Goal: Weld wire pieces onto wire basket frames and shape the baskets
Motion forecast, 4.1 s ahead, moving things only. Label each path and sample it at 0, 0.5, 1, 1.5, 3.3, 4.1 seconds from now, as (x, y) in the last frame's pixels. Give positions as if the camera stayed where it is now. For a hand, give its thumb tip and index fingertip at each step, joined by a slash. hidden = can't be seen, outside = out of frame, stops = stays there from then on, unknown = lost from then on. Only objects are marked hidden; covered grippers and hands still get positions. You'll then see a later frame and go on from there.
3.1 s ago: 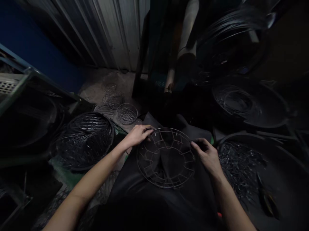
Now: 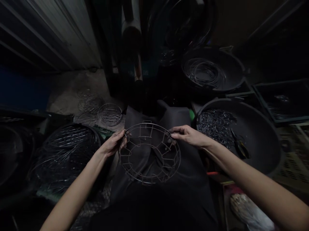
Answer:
round wire basket frame: (150, 153) (148, 152) (153, 142) (180, 141) (174, 131) (180, 129)
left hand: (126, 131)/(128, 137) (125, 133)/(126, 138) (129, 121)/(130, 128) (159, 120)/(159, 125) (154, 123)/(157, 123) (153, 123)/(158, 121)
right hand: (169, 136)/(165, 136) (172, 146)/(166, 143) (185, 145)/(178, 135) (206, 139)/(206, 135) (209, 143)/(205, 138) (201, 147)/(200, 143)

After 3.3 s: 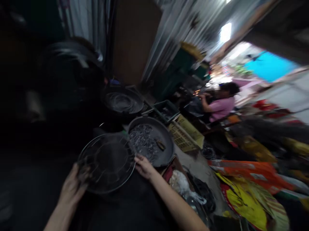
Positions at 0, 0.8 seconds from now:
round wire basket frame: (107, 163) (112, 157)
right hand: (135, 159)/(134, 155) (132, 165)/(131, 162)

